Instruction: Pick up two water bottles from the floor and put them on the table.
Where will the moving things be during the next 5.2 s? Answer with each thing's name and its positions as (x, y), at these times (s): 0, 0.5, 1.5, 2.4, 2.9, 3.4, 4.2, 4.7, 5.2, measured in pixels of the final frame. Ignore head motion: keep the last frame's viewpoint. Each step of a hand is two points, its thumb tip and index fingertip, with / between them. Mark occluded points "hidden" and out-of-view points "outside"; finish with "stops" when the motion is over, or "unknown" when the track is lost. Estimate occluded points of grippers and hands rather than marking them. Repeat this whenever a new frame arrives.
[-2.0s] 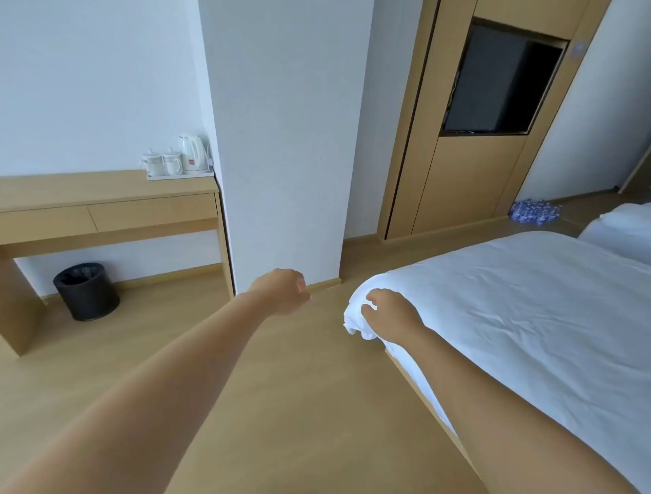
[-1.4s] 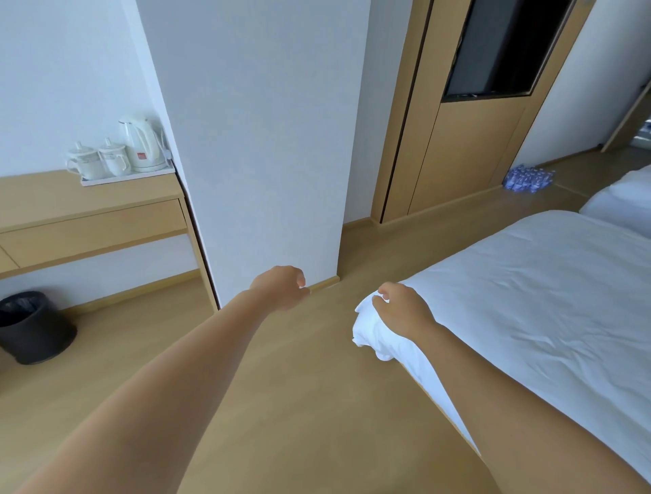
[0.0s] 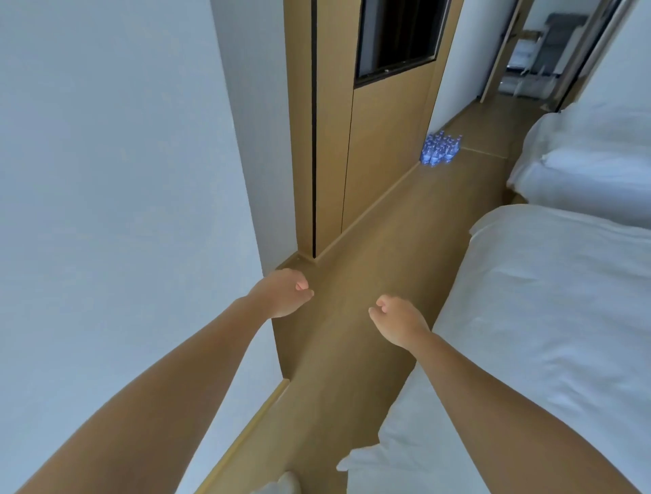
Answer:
left hand: (309, 287)/(305, 288) (331, 224)/(327, 230) (411, 148)/(408, 152) (434, 107)/(431, 110) (455, 96)/(453, 96) (459, 90)/(457, 92) (462, 93)/(460, 95) (457, 114)/(455, 116) (446, 141)/(438, 143)
right hand: (373, 304)/(376, 297) (379, 242)/(385, 245) (439, 162)/(441, 166) (456, 115)/(459, 118) (476, 100)/(477, 103) (479, 93)/(480, 97) (477, 97)/(477, 100) (470, 114)/(471, 117) (456, 137)/(456, 140)

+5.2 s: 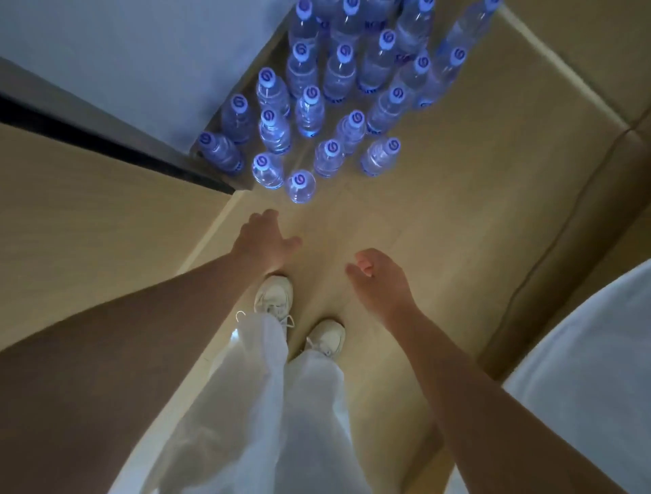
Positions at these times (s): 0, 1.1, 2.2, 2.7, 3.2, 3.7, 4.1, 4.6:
left hand: (302, 236)/(275, 213) (310, 201)/(297, 182) unknown
right hand: (348, 264)/(353, 257) (318, 161)/(338, 149) unknown

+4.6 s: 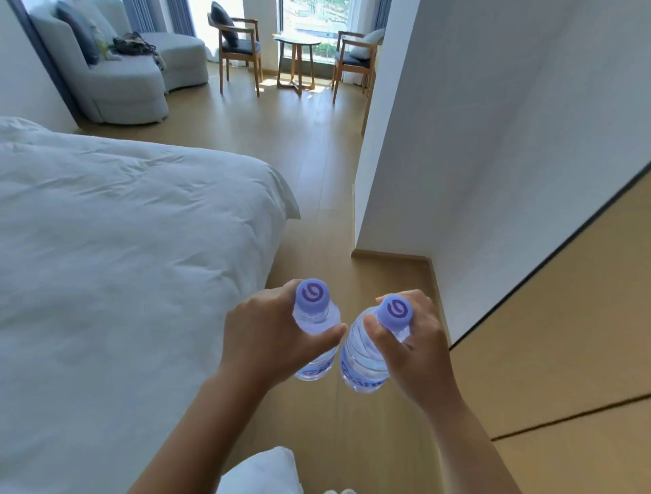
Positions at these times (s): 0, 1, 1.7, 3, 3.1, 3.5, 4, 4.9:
clear water bottle with purple cap: (315, 330) (338, 116) (309, 57) (326, 33) (327, 32) (335, 20) (363, 22) (414, 29)
clear water bottle with purple cap: (373, 344) (362, 125) (325, 74) (341, 47) (342, 43) (347, 29) (374, 34) (421, 45)
left hand: (351, 330)/(316, 313) (350, 119)/(334, 117) (318, 58)/(309, 62) (332, 35)/(325, 38) (332, 33)/(326, 37) (341, 26)/(336, 23) (368, 26)/(368, 27) (416, 37)/(419, 33)
right hand: (371, 315)/(377, 315) (357, 115)/(360, 115) (323, 63)/(325, 69) (341, 40)/(343, 42) (342, 38)/(344, 38) (349, 25)/(351, 25) (376, 29)/(378, 32) (427, 40)/(427, 42)

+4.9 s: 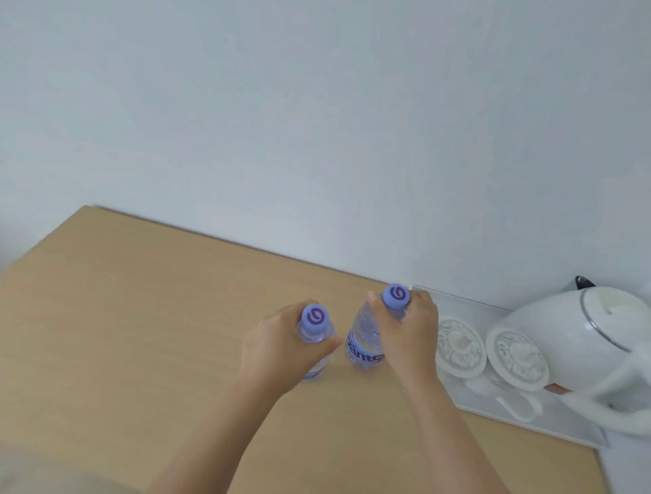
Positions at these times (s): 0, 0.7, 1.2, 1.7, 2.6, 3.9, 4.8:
clear water bottle with purple cap: (315, 341) (339, 249) (340, 258) hidden hidden hidden hidden
clear water bottle with purple cap: (374, 328) (387, 267) (392, 271) hidden hidden hidden hidden
left hand: (341, 340)/(332, 315) (363, 232)/(346, 231) (397, 399)/(387, 365) outside unknown
right hand: (370, 292)/(385, 302) (386, 236)/(405, 245) (466, 410)/(464, 405) unknown

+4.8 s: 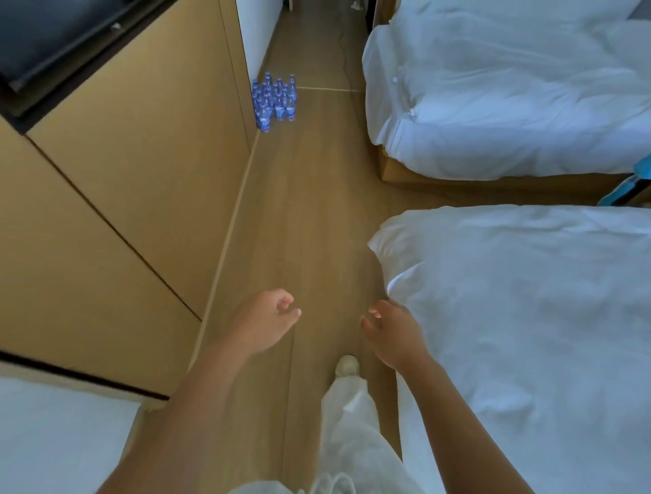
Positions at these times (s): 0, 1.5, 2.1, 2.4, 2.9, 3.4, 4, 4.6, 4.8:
clear water bottle with purple cap: (291, 110) (291, 110) (291, 110) (291, 110) (291, 110) (291, 110) (291, 110) (291, 107) (290, 95)
left hand: (298, 307)/(293, 298) (292, 52)/(290, 57) (296, 12)/(294, 16) (292, 10)/(289, 13) (283, 7)/(281, 12) (280, 38)/(276, 41) (284, 101)/(276, 101) (284, 100)/(279, 100) (285, 90)/(279, 92)
right hand: (367, 312)/(369, 305) (320, 58)/(322, 61) (317, 20)/(319, 24) (312, 16)/(313, 19) (299, 9)/(300, 13) (297, 35)/(299, 40) (291, 95)/(293, 97) (288, 101)/(287, 102) (287, 89)/(287, 91)

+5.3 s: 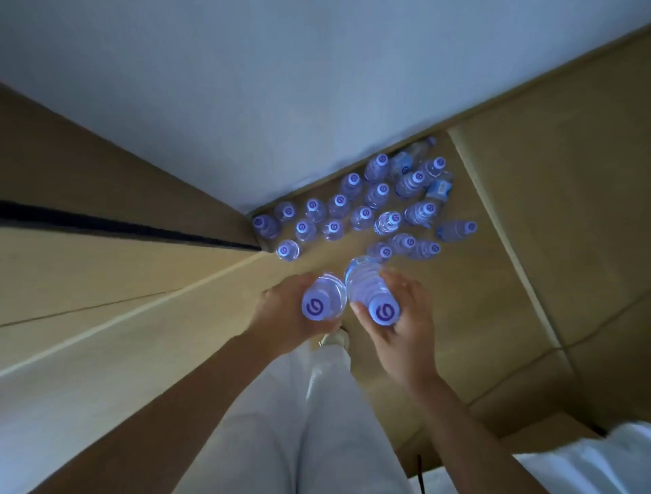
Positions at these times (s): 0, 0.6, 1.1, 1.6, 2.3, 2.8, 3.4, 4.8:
clear water bottle with purple cap: (323, 297) outside hidden hidden hidden hidden hidden hidden
clear water bottle with purple cap: (370, 289) outside hidden hidden hidden hidden hidden hidden

